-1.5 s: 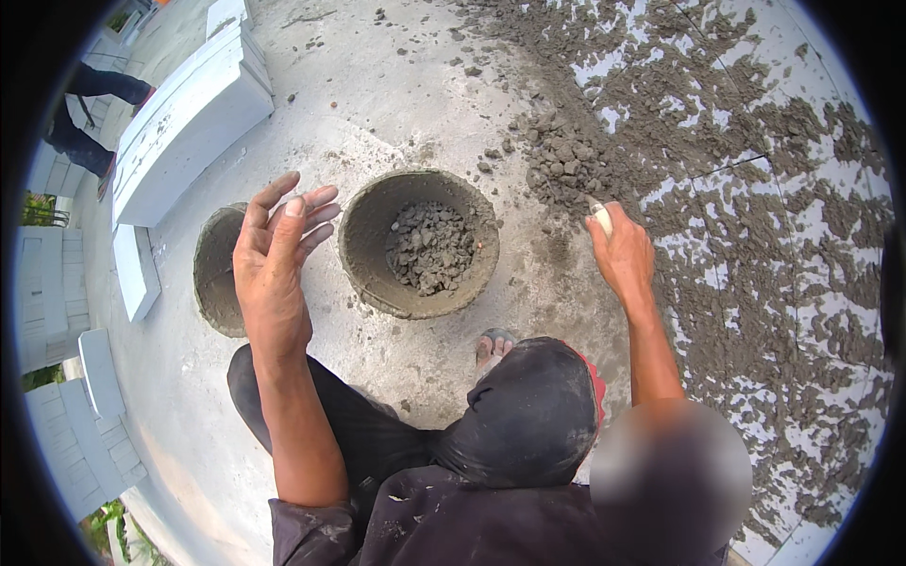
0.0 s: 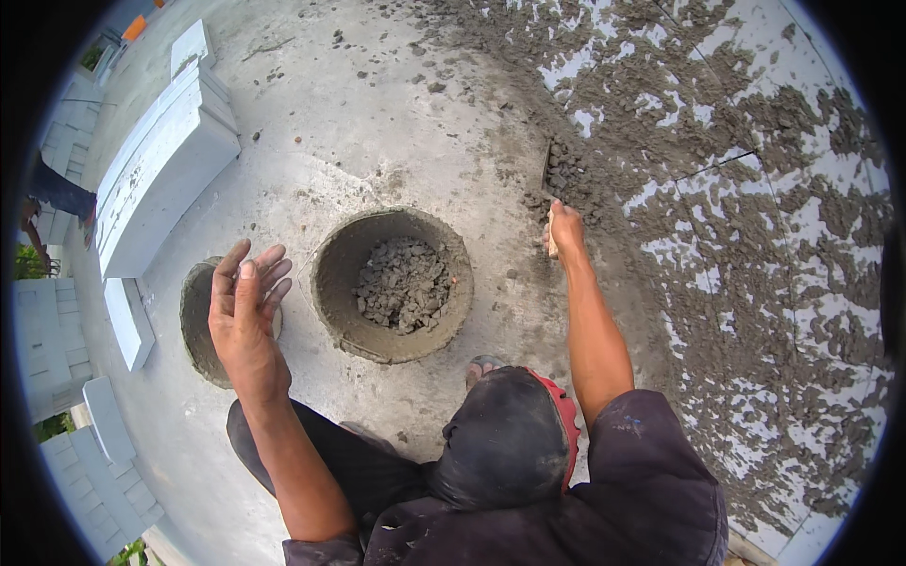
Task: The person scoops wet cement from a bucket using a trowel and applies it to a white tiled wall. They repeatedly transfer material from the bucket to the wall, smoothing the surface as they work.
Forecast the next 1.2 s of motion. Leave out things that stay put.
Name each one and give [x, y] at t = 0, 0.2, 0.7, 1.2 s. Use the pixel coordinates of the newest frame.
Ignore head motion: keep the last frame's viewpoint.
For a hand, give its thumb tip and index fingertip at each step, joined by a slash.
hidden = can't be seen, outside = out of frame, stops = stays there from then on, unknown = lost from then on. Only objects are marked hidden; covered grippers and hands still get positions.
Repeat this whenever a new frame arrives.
metal trowel with pale handle: [555, 190] [509, 258] [575, 177] [513, 210]
left hand: [244, 263]/[251, 244] [254, 261]/[259, 243] [259, 265]/[258, 245] [256, 279]/[256, 252]
right hand: [552, 203]/[547, 214] [539, 279]/[549, 271] [577, 195]/[589, 196] [534, 247]/[545, 222]

